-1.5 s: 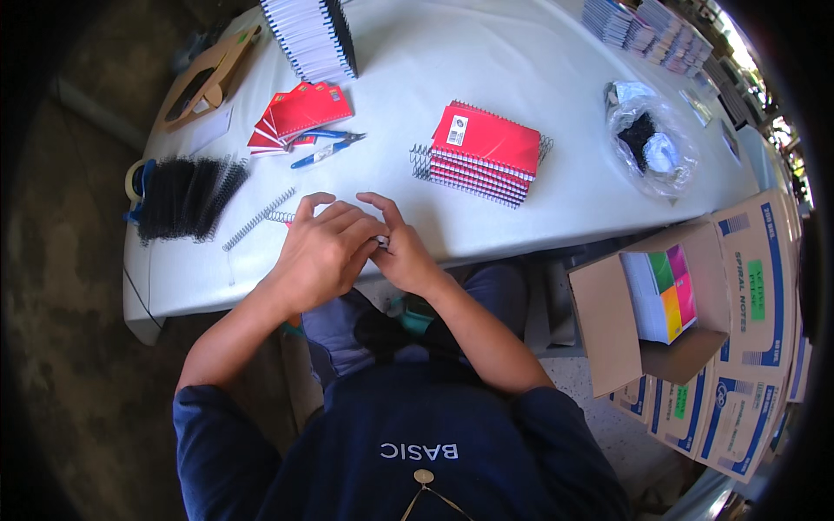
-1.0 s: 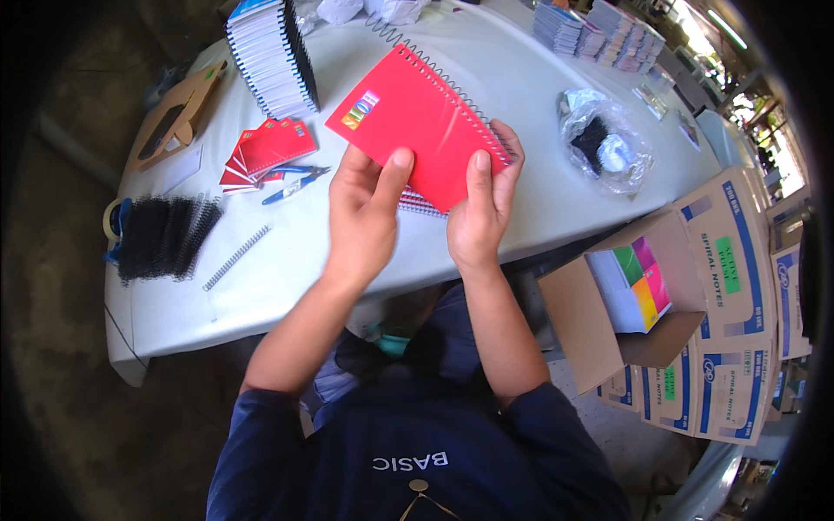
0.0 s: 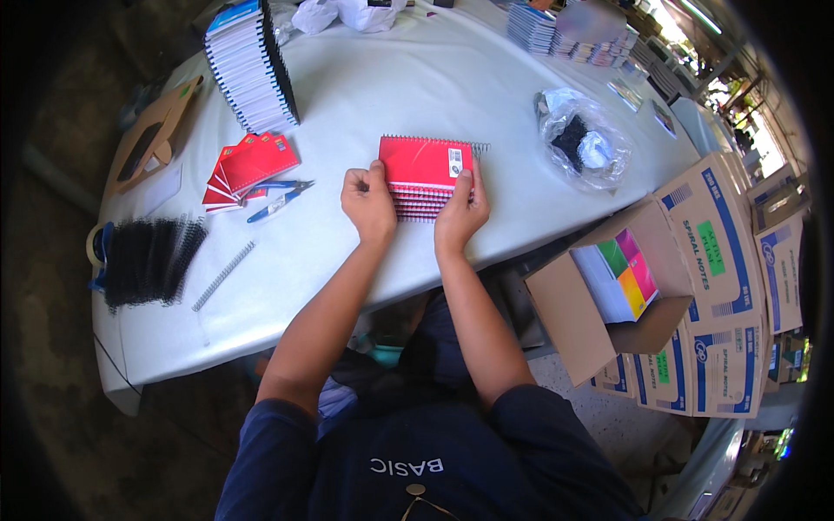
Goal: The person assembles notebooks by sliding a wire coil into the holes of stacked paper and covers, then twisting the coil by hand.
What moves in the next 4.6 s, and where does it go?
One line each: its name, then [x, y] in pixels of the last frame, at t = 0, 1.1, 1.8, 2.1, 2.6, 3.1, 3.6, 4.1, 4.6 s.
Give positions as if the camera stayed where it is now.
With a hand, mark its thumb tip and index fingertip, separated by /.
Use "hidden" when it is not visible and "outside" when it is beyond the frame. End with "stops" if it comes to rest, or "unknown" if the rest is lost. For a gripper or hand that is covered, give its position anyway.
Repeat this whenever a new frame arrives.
red spiral notebook: [259, 160] [330, 198] [349, 272] [345, 267] [345, 255] [344, 260] [341, 260] [324, 290] [329, 309]
red spiral notebook: hidden [294, 203] [300, 227] stops
black wire coil: [224, 275] [224, 275] [224, 275] [219, 277] [260, 297] [251, 287] [268, 255] [258, 262] [253, 275]
left hand: [374, 160]/[376, 185] [287, 230]/[301, 226] [316, 282]/[316, 259] [242, 258]/[233, 242] [277, 252]/[283, 281] [279, 244]/[280, 253] [290, 250]/[291, 234] [306, 334]/[264, 282] [339, 355]/[295, 300]
right hand: [467, 171]/[472, 159] [342, 246]/[316, 208] [379, 279]/[369, 258] [362, 273]/[343, 253] [360, 262]/[347, 241] [362, 266]/[345, 250] [354, 269]/[345, 253] [342, 303]/[311, 278] [341, 315]/[313, 293]

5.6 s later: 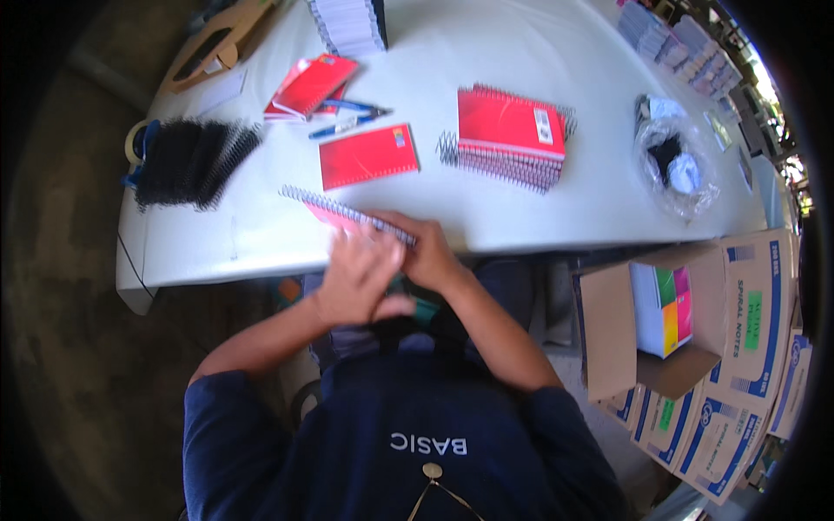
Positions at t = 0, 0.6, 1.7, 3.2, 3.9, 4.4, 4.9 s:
red spiral notebook: [358, 221] [363, 211] [526, 108] [520, 117] stops
red spiral notebook: [367, 156] [367, 156] [367, 156] [367, 156] [389, 237] [391, 189] [401, 197]
black wire coil: [341, 211] [342, 205] [516, 91] [505, 137] stops
left hand: [412, 308]/[399, 242] [403, 233]/[407, 212] [481, 91]/[378, 28] [372, 65]/[369, 56] [363, 242]/[365, 209] [370, 200]/[370, 183] [246, 151]/[231, 153]
right hand: [379, 238]/[372, 212] [376, 236]/[370, 218] [545, 141]/[553, 131] [559, 146]/[596, 139] [381, 261]/[381, 270] [408, 203]/[408, 183] [416, 203]/[405, 183]

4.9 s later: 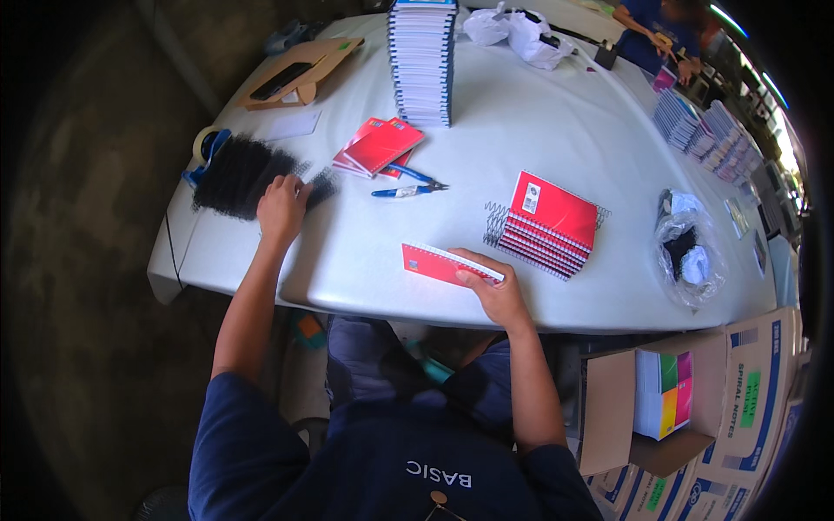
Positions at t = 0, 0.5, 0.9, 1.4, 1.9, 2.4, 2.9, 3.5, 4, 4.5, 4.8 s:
red spiral notebook: [448, 266] [451, 267] [449, 267] [450, 267] [452, 263] [455, 261] [458, 261] [455, 265] [450, 270] [435, 303] [434, 301]
black wire coil: hidden hidden hidden [294, 209] [328, 231] [361, 241] [363, 244] [358, 247] [365, 231] [369, 249] [371, 256]
left hand: [312, 189]/[297, 185] [317, 201]/[299, 194] [296, 170]/[285, 173] [304, 192]/[292, 189] [360, 215]/[364, 212] [401, 234]/[390, 236] [400, 229]/[392, 243] [408, 231]/[397, 233] [418, 252]/[429, 194] [403, 375]/[417, 312] [411, 367]/[407, 297]
right hand: [459, 273]/[452, 253] [465, 273]/[458, 256] [467, 272]/[462, 253] [471, 271]/[467, 251] [469, 270]/[463, 250] [466, 272]/[459, 253] [467, 271]/[460, 251] [464, 277]/[457, 255] [459, 282]/[453, 256] [442, 308]/[428, 281] [440, 305]/[426, 278]

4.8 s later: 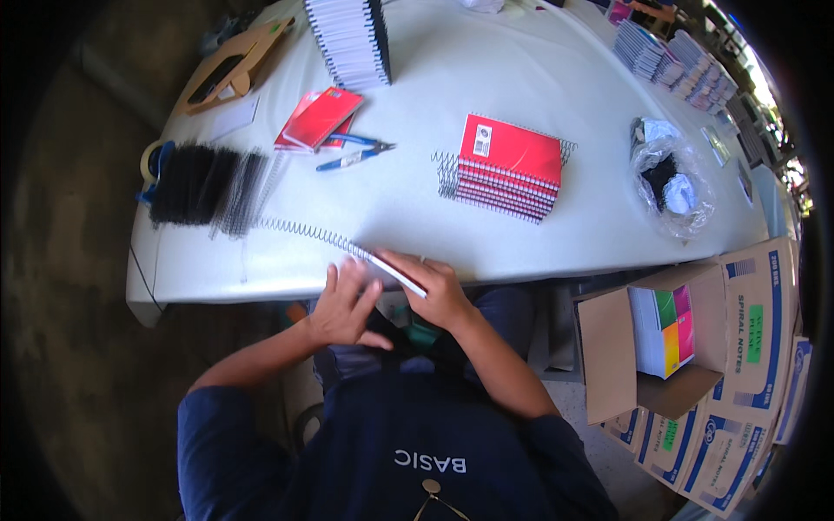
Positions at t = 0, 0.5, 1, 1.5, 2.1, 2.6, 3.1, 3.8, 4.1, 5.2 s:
red spiral notebook: [388, 270] [384, 283] [380, 250] [375, 243] [557, 138] [532, 146] [517, 151] stops
red spiral notebook: [322, 117] [322, 117] [322, 117] [322, 117] [322, 117] [322, 117] [314, 119] [406, 201] [420, 217] [423, 220]
black wire coil: [317, 234] [324, 245] [358, 233] [358, 235] [584, 105] [545, 129] [529, 128] stops
black wire coil: [271, 182] [271, 182] [271, 182] [271, 182] [271, 182] [271, 182] [271, 182] [271, 182] [271, 182] [318, 204]
left hand: [386, 340]/[364, 270] [402, 301]/[355, 218] [405, 287]/[403, 244] [412, 271]/[417, 254] [509, 141]/[469, 100] [491, 132]/[477, 122] [365, 97]/[361, 88] [350, 216]/[371, 188] [383, 220]/[388, 195] [360, 189]/[359, 186]
right hand: [401, 271]/[378, 247] [387, 286]/[368, 256] [392, 269]/[384, 238] [396, 261]/[391, 248] [609, 186]/[599, 158] [575, 167]/[572, 153] [585, 193]/[602, 184] [398, 229]/[408, 184] [432, 225]/[436, 208] [432, 231]/[423, 209]

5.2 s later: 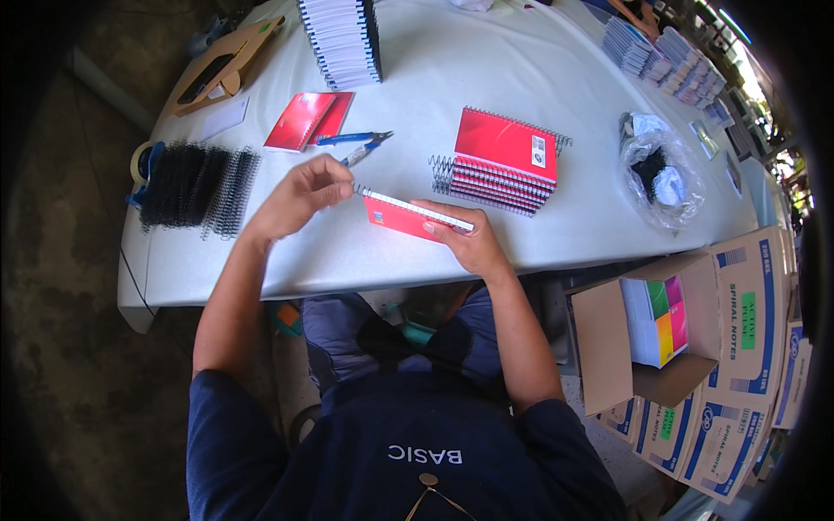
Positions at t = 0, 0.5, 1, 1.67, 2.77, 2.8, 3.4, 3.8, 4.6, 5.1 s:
red spiral notebook: [414, 216] [402, 234] [372, 268] [379, 280] [371, 240] [371, 239] [522, 115] [513, 141] stops
red spiral notebook: [298, 121] [298, 121] [298, 121] [298, 121] [298, 121] [298, 121] [298, 121] [298, 121] [291, 136] [404, 216]
black wire coil: [310, 202] [322, 191] [281, 238] [325, 250] [357, 235] [358, 233] [520, 142] [528, 126] [499, 162] [499, 162]
left hand: [352, 186]/[350, 183] [396, 286]/[372, 209] [339, 255]/[273, 195] [392, 323]/[363, 250] [405, 262]/[413, 245] [405, 260]/[413, 244] [474, 143]/[478, 119] [454, 124]/[444, 129] [300, 151]/[298, 145] [375, 222]/[376, 191]
right hand: [425, 226]/[415, 205] [417, 245]/[409, 224] [394, 275]/[372, 253] [390, 278]/[374, 253] [384, 257]/[397, 192] [384, 255]/[396, 192] [552, 162]/[557, 140] [550, 168]/[560, 150] [406, 224]/[428, 166] [414, 221]/[411, 205]

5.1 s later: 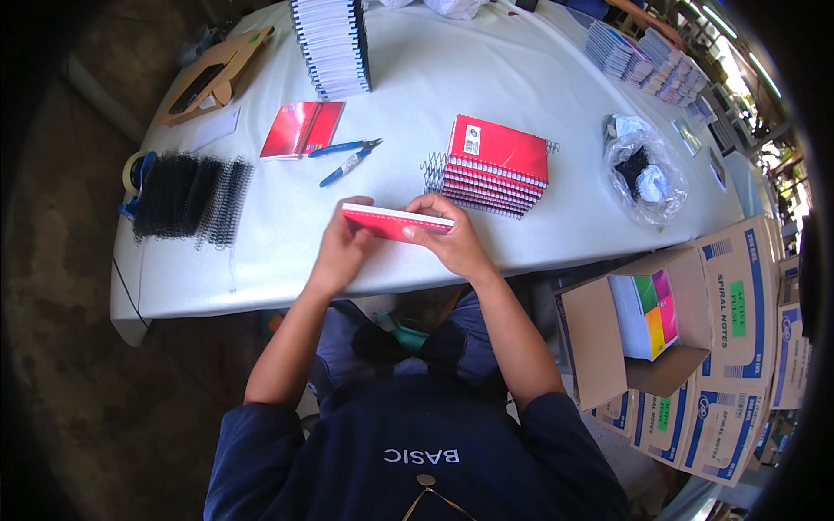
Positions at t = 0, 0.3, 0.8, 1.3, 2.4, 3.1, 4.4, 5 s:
red spiral notebook: [396, 223] [397, 221] [402, 218] [395, 221] [383, 264] [370, 275] [361, 244] [508, 91]
black wire coil: hidden [238, 192] [300, 224] [298, 218] [320, 227] [326, 254] [348, 240] [538, 73]
left hand: [368, 229]/[369, 199] [240, 191]/[225, 185] [315, 211]/[323, 205] [337, 201]/[334, 198] [381, 336]/[357, 262] [394, 317]/[360, 242] [396, 263]/[402, 247] [486, 122]/[490, 94]
right hand: [406, 227]/[403, 211] [411, 226]/[400, 206] [416, 226]/[406, 205] [408, 230]/[398, 210] [395, 267]/[378, 244] [387, 281]/[366, 255] [377, 257]/[372, 246] [566, 169]/[580, 163]

